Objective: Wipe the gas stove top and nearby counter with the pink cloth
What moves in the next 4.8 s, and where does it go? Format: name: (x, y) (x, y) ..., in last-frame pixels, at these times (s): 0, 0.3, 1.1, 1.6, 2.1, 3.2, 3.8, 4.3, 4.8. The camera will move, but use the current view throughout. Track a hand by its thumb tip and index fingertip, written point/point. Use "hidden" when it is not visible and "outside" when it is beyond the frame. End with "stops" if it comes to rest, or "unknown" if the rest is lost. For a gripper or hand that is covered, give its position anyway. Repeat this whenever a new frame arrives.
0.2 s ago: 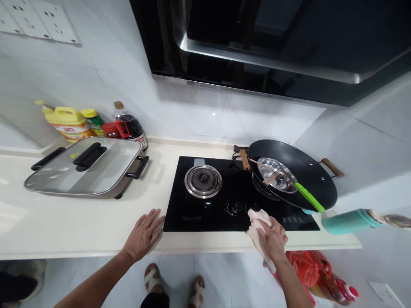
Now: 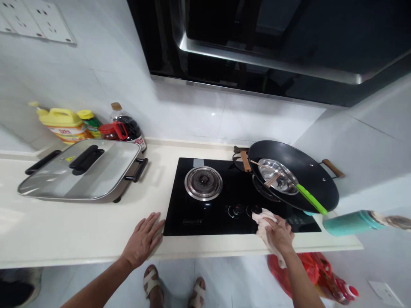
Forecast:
pink cloth: (266, 226) (268, 212) (250, 196) (250, 197) (237, 188) (250, 235) (269, 236) (262, 213) (242, 215)
right hand: (270, 226)/(265, 219) (268, 210)/(264, 205) (244, 204)/(243, 208) (246, 209)/(244, 200) (228, 195)/(228, 189) (246, 222)/(248, 212) (268, 220)/(264, 215) (257, 199)/(254, 196) unknown

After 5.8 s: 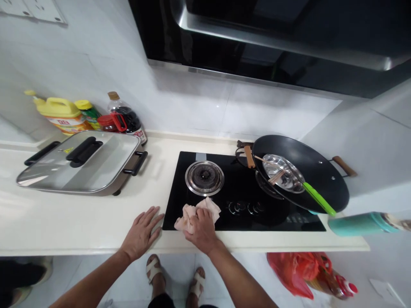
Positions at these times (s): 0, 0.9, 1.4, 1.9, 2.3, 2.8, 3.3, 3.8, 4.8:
pink cloth: (197, 216) (280, 237) (210, 229) (253, 237) (244, 224) (224, 234) (285, 237) (216, 234) (218, 234)
left hand: (159, 228)/(164, 215) (160, 228)/(164, 215) (160, 228)/(164, 214) (160, 228)/(164, 215) (160, 228)/(164, 214) (159, 227)/(164, 214) (160, 228)/(164, 214) (161, 228)/(165, 215) (233, 251)/(233, 230)
right hand: (184, 233)/(190, 224) (267, 233)/(280, 224) (196, 251)/(200, 226) (238, 240)/(247, 227) (235, 234)/(237, 221) (218, 245)/(221, 227) (279, 236)/(290, 226) (201, 245)/(211, 223) (250, 229)/(248, 223)

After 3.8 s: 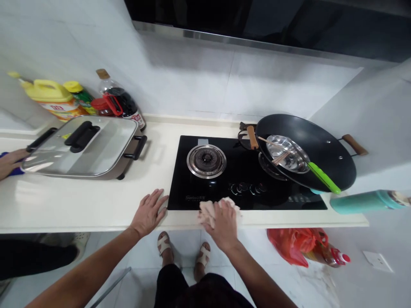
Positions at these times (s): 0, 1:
left hand: (164, 208)/(168, 197) (234, 227)/(234, 209)
right hand: (204, 223)/(213, 204) (251, 208)/(248, 203)

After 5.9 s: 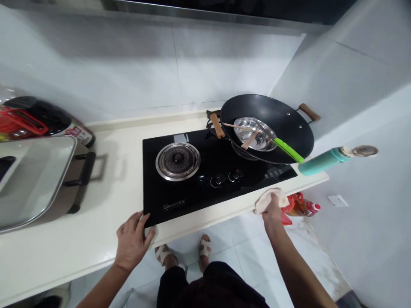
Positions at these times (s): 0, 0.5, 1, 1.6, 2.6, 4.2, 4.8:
pink cloth: hidden hidden (198, 231) (268, 201) (231, 204) (156, 219) (155, 189)
left hand: (151, 226)/(149, 215) (148, 228)/(149, 216) (147, 228)/(148, 216) (148, 227)/(148, 216) (150, 228)/(150, 217) (159, 220)/(151, 206) (167, 196)/(158, 180)

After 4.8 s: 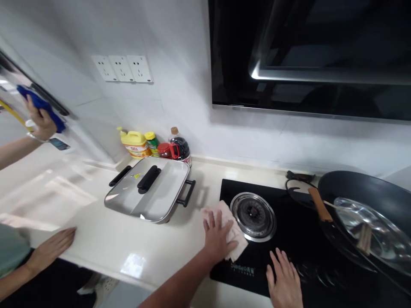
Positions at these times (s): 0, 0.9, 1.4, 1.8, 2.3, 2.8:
pink cloth: (227, 229) (207, 194) (178, 258) (204, 208) (217, 191) (207, 264)
left hand: (237, 244)/(231, 221) (210, 199)/(208, 190) (181, 270)/(184, 251) (207, 211)/(208, 201) (224, 191)/(221, 185) (212, 280)/(211, 259)

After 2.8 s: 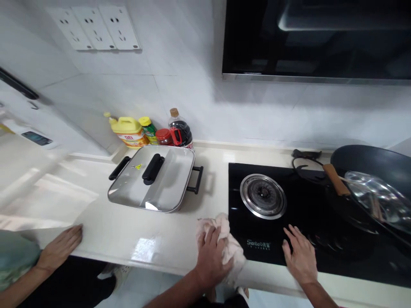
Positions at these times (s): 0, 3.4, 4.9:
pink cloth: (222, 244) hidden (252, 255)
right hand: (285, 241)/(284, 230) (285, 242)/(283, 231) (343, 267)/(337, 261)

